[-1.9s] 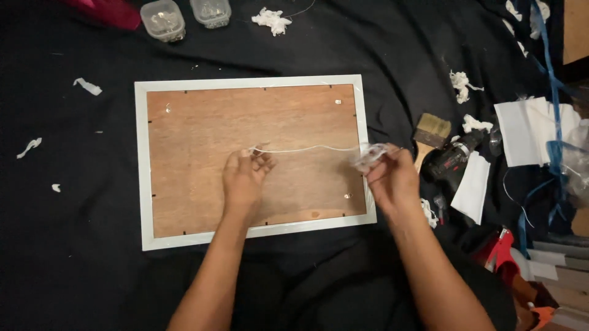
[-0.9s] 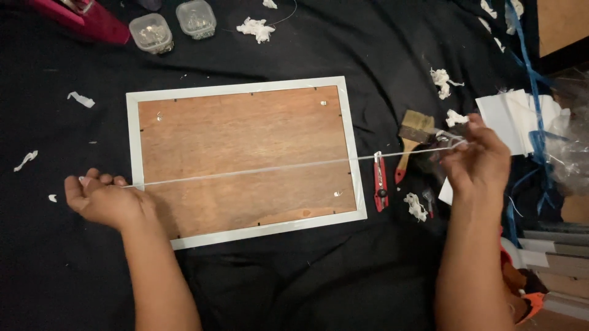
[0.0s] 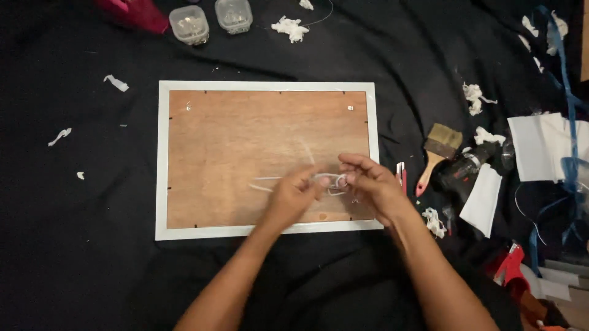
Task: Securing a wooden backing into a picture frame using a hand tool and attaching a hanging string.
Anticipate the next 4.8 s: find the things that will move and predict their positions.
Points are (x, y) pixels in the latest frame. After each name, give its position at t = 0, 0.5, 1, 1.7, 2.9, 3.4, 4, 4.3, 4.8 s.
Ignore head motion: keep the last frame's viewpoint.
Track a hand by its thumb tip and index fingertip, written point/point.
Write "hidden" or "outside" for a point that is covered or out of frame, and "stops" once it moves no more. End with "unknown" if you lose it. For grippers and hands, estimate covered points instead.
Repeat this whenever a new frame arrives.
white string: (322, 180) (319, 186) (315, 194) (308, 179) (305, 173) (304, 166) (311, 160) (315, 170) (319, 174)
left hand: (325, 183)/(327, 168) (326, 187)/(328, 180) (317, 180)/(321, 177) (309, 187)/(311, 177) (303, 169)/(304, 174) (319, 190)/(316, 186) (309, 182)/(303, 149) (310, 190)/(311, 157) (326, 191)/(325, 184)
right hand: (348, 180)/(343, 157) (334, 194)/(334, 170) (339, 196)/(334, 194) (334, 187)/(332, 190) (345, 177)/(343, 179) (324, 190)/(324, 178) (344, 181)/(349, 163) (321, 189)/(317, 184) (330, 185)/(323, 186)

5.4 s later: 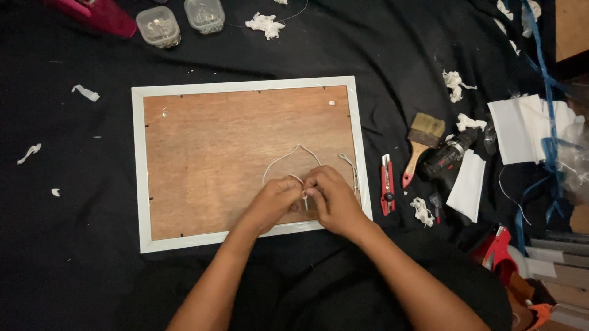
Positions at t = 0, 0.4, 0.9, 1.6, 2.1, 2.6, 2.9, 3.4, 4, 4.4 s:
white string: (301, 175) (303, 164) (329, 154) (253, 150) (296, 173) (290, 163) (287, 162) (289, 158) (398, 108) (398, 108)
white picture frame with wooden backing: (250, 163) (250, 163) (250, 163) (250, 163) (250, 163) (250, 163) (250, 163) (250, 163) (259, 152) (248, 161)
left hand: (304, 191)/(307, 196) (310, 194)/(307, 192) (261, 168)/(261, 168) (190, 139)/(189, 143) (297, 178)/(297, 169) (269, 165)/(253, 127) (273, 174)/(264, 152) (236, 154)/(223, 137) (185, 162)/(142, 171) (194, 153)/(146, 151)
right hand: (307, 189)/(307, 192) (311, 189)/(305, 183) (399, 144)/(394, 138) (320, 188)/(301, 170) (310, 187)/(306, 162) (328, 177)/(330, 176) (348, 162)/(350, 161) (368, 147)/(364, 148) (375, 153)/(383, 139) (368, 158)/(372, 132)

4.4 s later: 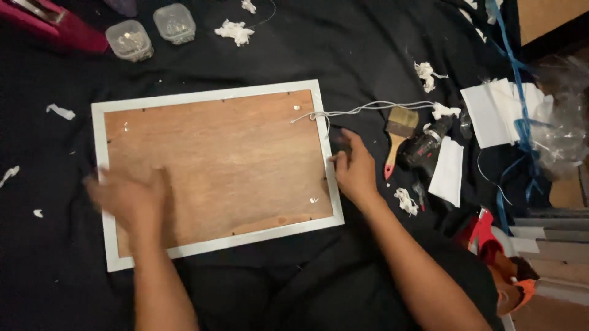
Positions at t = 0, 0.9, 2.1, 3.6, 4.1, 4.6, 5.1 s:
red utility knife: (356, 184) (356, 184) (356, 184) (337, 198) stops
left hand: (163, 169)/(113, 171) (298, 198)/(296, 191) (313, 205)/(311, 192) (315, 205)/(309, 203) stops
right hand: (340, 160)/(341, 134) (306, 194)/(310, 157) (351, 136)/(348, 128) (353, 203)/(341, 189) (356, 200)/(347, 187) (355, 205)/(348, 192) (356, 206)/(352, 195)

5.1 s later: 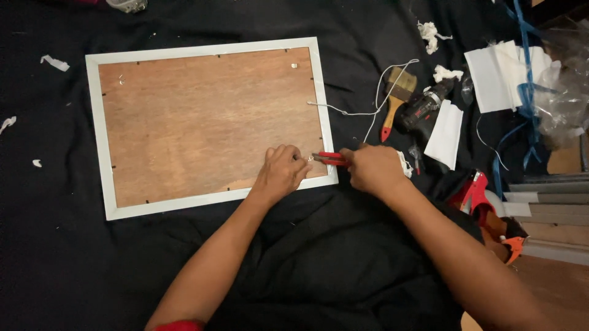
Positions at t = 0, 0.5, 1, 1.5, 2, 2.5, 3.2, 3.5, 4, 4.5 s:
red utility knife: (334, 159) (333, 161) (334, 162) (331, 163) (337, 165) (353, 130) (354, 127) (359, 129) (378, 153) (336, 152)
left hand: (311, 166)/(304, 166) (309, 167)/(304, 164) (308, 168)/(304, 161) (309, 167)/(302, 166) (309, 166)/(302, 166) (307, 166)/(308, 156) (309, 166)/(310, 156) (310, 164)/(311, 156) (307, 159)/(309, 149) (303, 169)/(299, 159)
right hand: (351, 170)/(348, 159) (347, 175)/(354, 167) (349, 176)/(351, 167) (344, 178)/(351, 171) (341, 173)/(339, 164) (355, 143)/(362, 129) (350, 140)/(360, 128) (357, 139)/(365, 135) (375, 129)/(385, 136) (342, 149)/(338, 148)

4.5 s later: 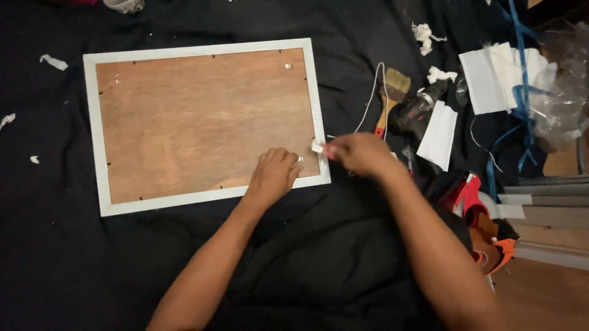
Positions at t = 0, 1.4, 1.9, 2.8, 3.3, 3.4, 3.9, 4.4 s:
white string: (370, 103) (370, 103) (370, 103) (366, 107) (360, 121) (360, 121) (332, 129) (351, 109)
red utility knife: (331, 151) (328, 166) (341, 141) (350, 147) (333, 143) (340, 135) (375, 164) (383, 177)
left hand: (300, 168)/(296, 158) (302, 164)/(294, 158) (298, 159)/(292, 160) (304, 169)/(303, 166) (293, 162)/(295, 163) (291, 160)/(293, 161) (246, 132)/(251, 132) (302, 162)/(302, 159)
right hand: (338, 148)/(334, 147) (319, 157)/(325, 165) (346, 128)/(351, 122) (304, 149)/(304, 152) (337, 150)/(339, 139) (341, 144)/(342, 133) (362, 150)/(360, 148) (310, 163)/(306, 157)

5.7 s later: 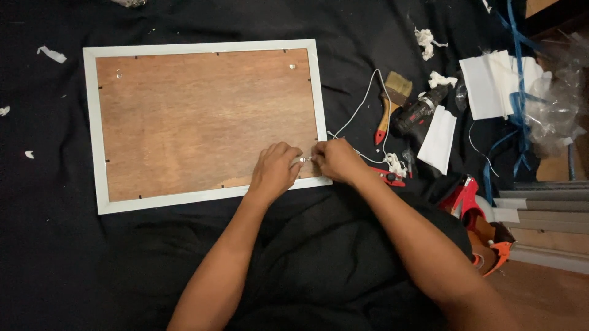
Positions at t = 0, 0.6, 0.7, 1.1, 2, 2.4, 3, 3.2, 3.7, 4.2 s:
white string: (357, 112) (352, 122) (352, 122) (352, 123) (351, 123) (331, 160) (305, 219) (301, 215) (308, 227) (305, 212)
left hand: (300, 166)/(301, 155) (300, 166)/(300, 159) (300, 166)/(301, 159) (299, 166)/(299, 157) (300, 159)/(299, 158) (268, 142)/(275, 146) (303, 194)/(301, 195) (299, 188)/(297, 185) (296, 181)/(298, 182) (292, 177)/(295, 174)
right hand: (317, 158)/(317, 158) (312, 164)/(310, 160) (313, 165)/(309, 161) (315, 163)/(310, 159) (311, 170)/(311, 156) (346, 168)/(352, 162) (311, 174)/(313, 177) (305, 178)/(305, 178) (285, 215)/(290, 218) (336, 185)/(336, 183)

